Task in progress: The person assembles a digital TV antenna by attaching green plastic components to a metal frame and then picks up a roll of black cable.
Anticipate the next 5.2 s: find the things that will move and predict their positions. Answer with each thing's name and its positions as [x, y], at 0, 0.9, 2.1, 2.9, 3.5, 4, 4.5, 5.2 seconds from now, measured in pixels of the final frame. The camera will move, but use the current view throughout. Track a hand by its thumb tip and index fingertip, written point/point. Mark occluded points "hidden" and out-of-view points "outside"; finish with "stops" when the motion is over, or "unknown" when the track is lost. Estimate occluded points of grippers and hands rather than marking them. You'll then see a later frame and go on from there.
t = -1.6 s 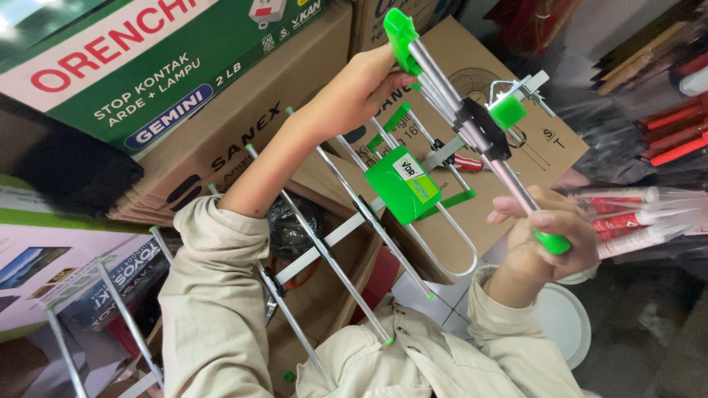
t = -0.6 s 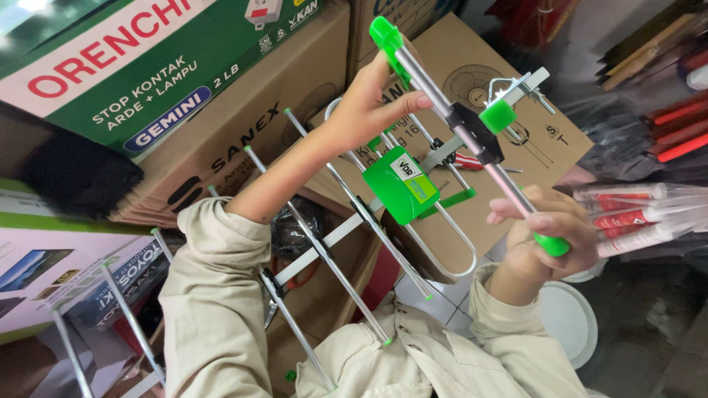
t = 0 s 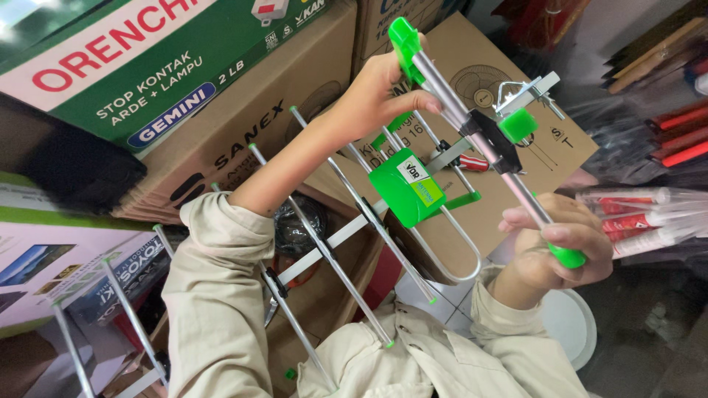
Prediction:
left hand: [439, 110]/[433, 69] [451, 92]/[444, 58] [448, 86]/[444, 62] [380, 43]/[412, 44] [406, 67]/[426, 27] [435, 97]/[428, 46] [437, 104]/[418, 62] [434, 119]/[428, 56]
right hand: [568, 268]/[550, 222] [565, 263]/[553, 218] [556, 260]/[548, 222] [557, 253]/[548, 219] [554, 246]/[546, 217] [558, 257]/[553, 221] [571, 272]/[562, 226] [547, 264]/[536, 224]

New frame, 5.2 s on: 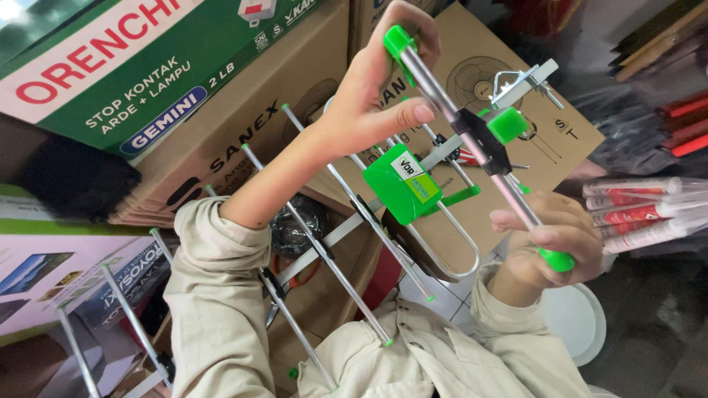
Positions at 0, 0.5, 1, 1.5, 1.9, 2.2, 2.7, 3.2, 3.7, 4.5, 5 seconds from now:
silver and green TV antenna: [402, 185] [406, 181] [408, 179] [410, 180] [405, 181] [405, 182] [400, 174] [407, 175] [404, 179] [425, 196] [420, 192]
left hand: [434, 119]/[428, 50] [349, 33]/[446, 14] [395, 2]/outside [405, 13]/outside [419, 36]/[465, 30] [419, 39]/[461, 29] outside outside/[505, 2] [395, 18]/[425, 67] [443, 83]/[496, 53] [457, 133]/[469, 110]
right hand: [552, 268]/[541, 225] [536, 252]/[534, 206] [517, 207]/[530, 159] [523, 220]/[507, 166] [591, 217]/[535, 137] [591, 201]/[519, 142] [593, 226]/[515, 136] [597, 222]/[514, 132] [528, 191]/[519, 179] [509, 190]/[532, 166] [506, 186]/[520, 170]

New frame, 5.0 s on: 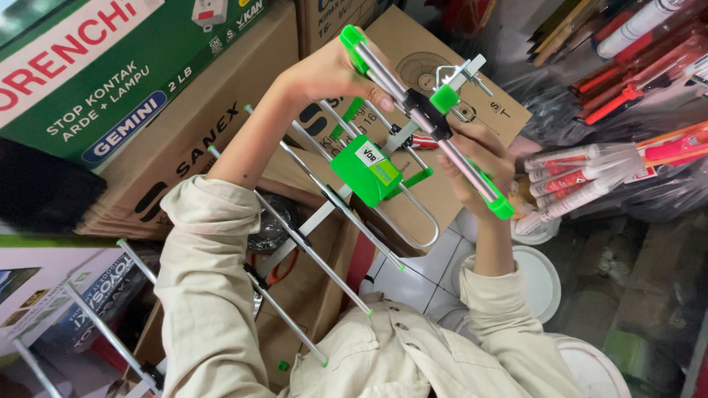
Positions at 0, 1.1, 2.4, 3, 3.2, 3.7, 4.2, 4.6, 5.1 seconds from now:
silver and green TV antenna: [366, 170] [359, 167] [355, 168] [350, 166] [354, 168] [351, 163] [341, 162] [336, 159] [335, 164]
left hand: [389, 111]/[396, 91] [377, 96]/[391, 67] [317, 95]/[314, 92] [329, 110]/[328, 92] [359, 143]/[358, 111] [361, 137]/[355, 116] [347, 136]/[340, 116] [338, 132]/[340, 117] [339, 134]/[336, 113]
right hand: [438, 152]/[447, 136] [447, 160]/[438, 137] [421, 216]/[416, 225] [415, 186]/[398, 184] [377, 183]/[371, 163] [365, 168]/[356, 158] [366, 154]/[348, 148] [353, 158]/[344, 145] [350, 167]/[345, 160]

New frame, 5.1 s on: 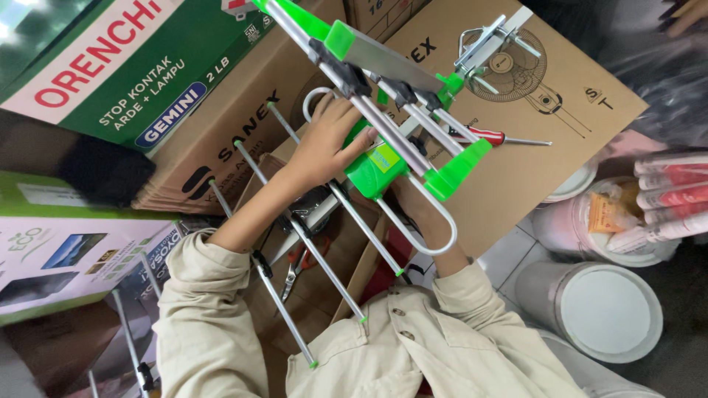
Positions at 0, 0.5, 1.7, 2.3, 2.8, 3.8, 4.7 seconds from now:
silver and green TV antenna: [371, 161] [375, 164] [374, 175] [373, 162] [359, 161] [384, 180] [381, 188]
left hand: [371, 135]/[373, 109] [374, 136]/[380, 116] [351, 238]/[355, 171] [345, 219]/[364, 164] [353, 261]/[345, 201] [432, 397]/[439, 363] [435, 189]/[427, 176]
right hand: [390, 163]/[387, 154] [420, 180]/[413, 168] [483, 83]/[456, 66] [480, 156]/[495, 139] [475, 163]/[497, 135] [449, 172]/[447, 161] [468, 225]/[468, 211]

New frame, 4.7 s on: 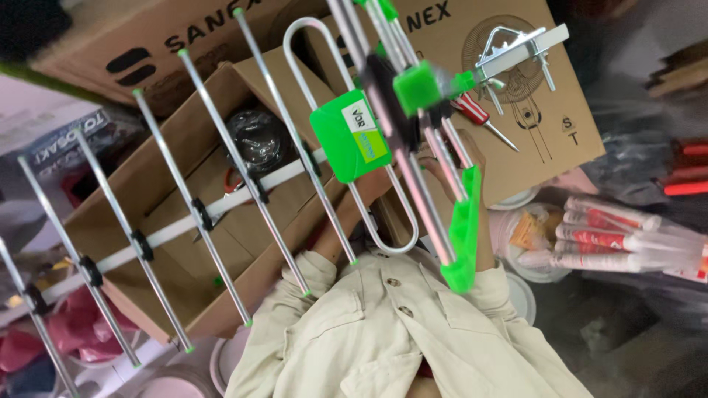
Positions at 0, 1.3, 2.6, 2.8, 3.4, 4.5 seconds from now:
silver and green TV antenna: [351, 136] [346, 123] [338, 125] [333, 124] [325, 121] [346, 117]
left hand: [404, 153]/[400, 138] [430, 116]/[433, 129] [420, 116]/[429, 128] [401, 129]/[404, 128] [389, 153]/[381, 148] [404, 156]/[401, 140]
right hand: [429, 197]/[433, 183] [436, 162]/[436, 141] [431, 150]/[439, 134] [425, 163]/[434, 138] [409, 171]/[412, 153] [417, 195]/[420, 187]

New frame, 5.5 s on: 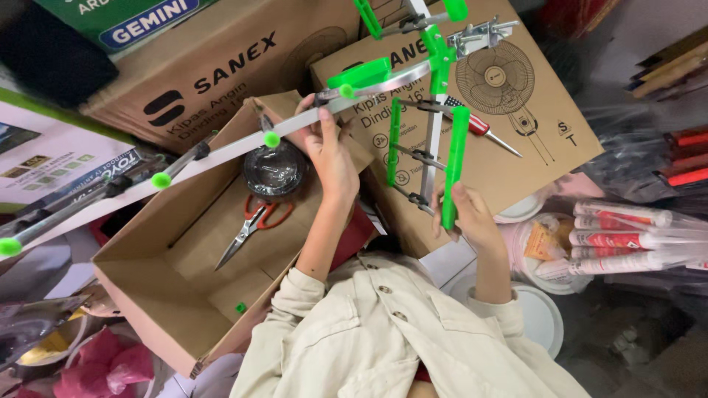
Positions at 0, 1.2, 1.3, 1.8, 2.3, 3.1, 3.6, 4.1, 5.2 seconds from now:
silver and green TV antenna: [361, 80] [375, 90] [374, 89] [372, 92] [372, 96] [373, 96] [379, 97] stops
left hand: [322, 114]/[312, 99] [460, 124]/[465, 108] [459, 124]/[461, 109] [455, 125]/[453, 111] [423, 128]/[425, 107] [399, 125]/[402, 118] [401, 130]/[414, 145] [397, 125]/[414, 144] [380, 127]/[381, 115]
right hand: [459, 183]/[437, 203] [488, 114]/[467, 112] [488, 114]/[464, 113] [481, 114]/[462, 114] [473, 138]/[464, 116] [473, 156]/[480, 124] [458, 159]/[470, 134] [453, 141]/[488, 107] [474, 148]/[500, 115]

